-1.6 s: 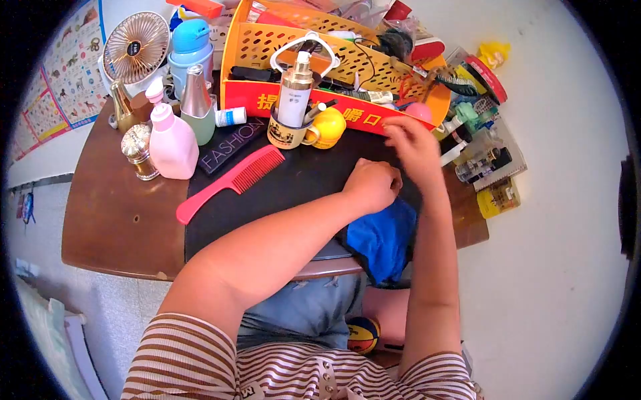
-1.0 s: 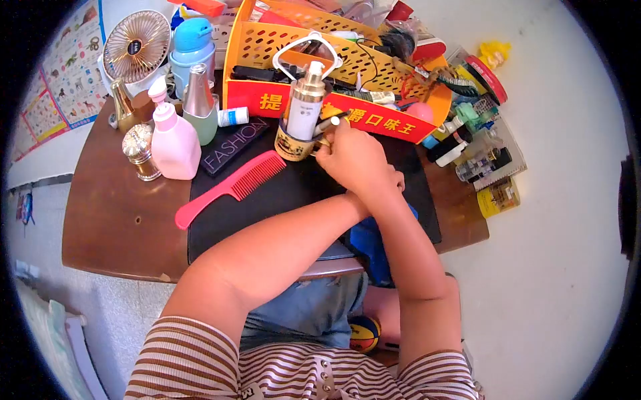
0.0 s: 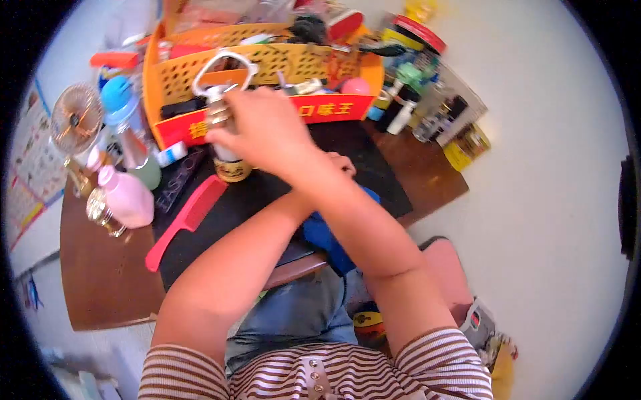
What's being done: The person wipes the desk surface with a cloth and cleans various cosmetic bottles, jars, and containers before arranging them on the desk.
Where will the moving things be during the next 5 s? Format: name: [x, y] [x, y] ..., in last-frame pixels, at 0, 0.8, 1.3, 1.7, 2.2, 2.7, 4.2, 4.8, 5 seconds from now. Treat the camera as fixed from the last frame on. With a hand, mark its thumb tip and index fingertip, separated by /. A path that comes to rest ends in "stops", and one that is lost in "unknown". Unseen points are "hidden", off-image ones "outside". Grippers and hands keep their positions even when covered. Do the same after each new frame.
white pump bottle with gold collar: [222, 130] [340, 132] [314, 134] [333, 136] [319, 114] [324, 145] [327, 123] [325, 131] [311, 123]
blue cloth: [329, 238] [329, 238] [356, 220] [346, 170] [334, 176] [345, 175] [344, 175] [343, 175] [333, 188]
left hand: [352, 176]/[352, 175] [346, 142]/[338, 129] [305, 117]/[314, 117] [330, 130]/[322, 120] [305, 120]/[320, 119] [314, 121]/[325, 144] [313, 124]/[330, 124] [306, 122]/[321, 127] [291, 112]/[305, 114]
right hand: [216, 134]/[236, 107] [361, 137]/[365, 126] [335, 184]/[335, 171] [346, 121]/[363, 107] [322, 137]/[333, 126] [345, 123]/[348, 118] [342, 127]/[352, 123] [344, 128]/[351, 126] [319, 153]/[326, 147]

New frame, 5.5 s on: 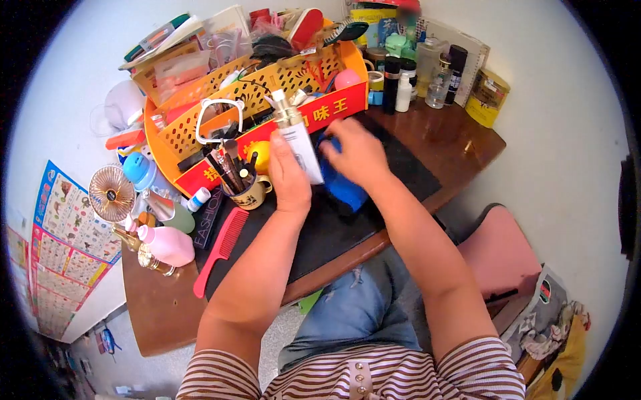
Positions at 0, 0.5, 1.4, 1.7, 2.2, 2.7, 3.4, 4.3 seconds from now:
white pump bottle with gold collar: [299, 143] [317, 136] [422, 83] stops
cream mug of makeup brushes: [248, 194] [248, 194] [248, 194] [248, 194] [248, 194] [248, 194] [244, 192] [425, 117]
left hand: [275, 136]/[292, 129] [296, 136]/[302, 127] [332, 152]/[338, 150] [333, 152]/[338, 150] [333, 153]/[338, 149] [335, 155]/[336, 152] [340, 156]/[343, 150] [336, 154]/[342, 153]
right hand: [326, 144]/[332, 133] [309, 148]/[314, 130] [417, 98]/[430, 96] [415, 100]/[428, 100] [417, 104]/[437, 104] [354, 117]/[350, 110] [263, 179]/[271, 173] [439, 121]/[447, 126]

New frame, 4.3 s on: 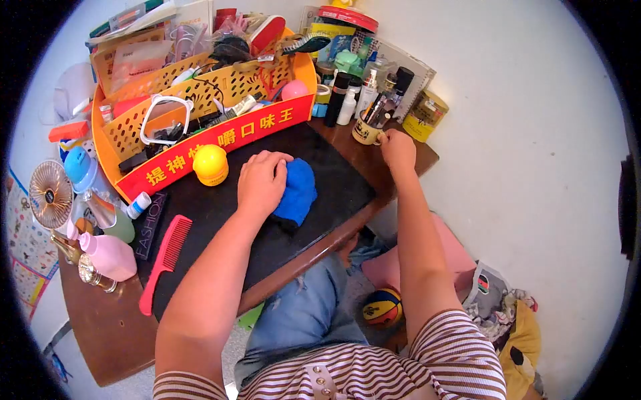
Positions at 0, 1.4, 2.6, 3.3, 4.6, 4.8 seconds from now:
blue cloth: [296, 192] [296, 192] [296, 192] [304, 187] [296, 180] [261, 236]
left hand: [283, 162]/[288, 161] [265, 156]/[261, 150] [97, 246]/[62, 245] [106, 260]/[69, 248] [118, 265]/[114, 246] [110, 268]/[92, 248]
right hand: [379, 135]/[385, 140] [258, 130]/[262, 139] [264, 135]/[265, 143] [284, 192]/[284, 167] [266, 194]/[267, 171] [243, 271]/[232, 243]

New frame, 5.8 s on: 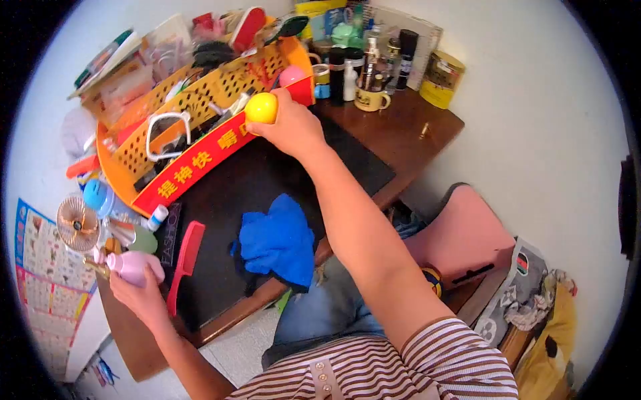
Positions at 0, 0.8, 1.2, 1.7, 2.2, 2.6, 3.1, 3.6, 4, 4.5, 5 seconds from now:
round yellow jar: [261, 110] [416, 88] stops
pink pump bottle: [136, 267] [124, 272] [177, 206] [291, 125] [318, 100] [319, 98] [319, 98] [316, 99] [315, 100] [316, 97] [320, 96]
green bottle with silver cap: [136, 238] [136, 238] [136, 238] [136, 238] [136, 238] [136, 238] [130, 229] [124, 222] [251, 138] [290, 102] [295, 105]
left hand: [141, 266]/[109, 263] [132, 268]/[101, 274] [189, 221]/[145, 191] [272, 154]/[271, 141] [276, 159]/[280, 145] [231, 142]/[234, 129] [140, 226]/[109, 226] [143, 225]/[123, 227] [266, 159]/[238, 137] [303, 122]/[271, 100] [162, 223]/[143, 204]
right hand: [251, 129]/[277, 101] [415, 112]/[422, 102] [421, 109]/[420, 103] [284, 155]/[299, 118] [318, 119]/[320, 88] [316, 115]/[326, 90] [321, 110]/[336, 93] [321, 114]/[329, 99] stops

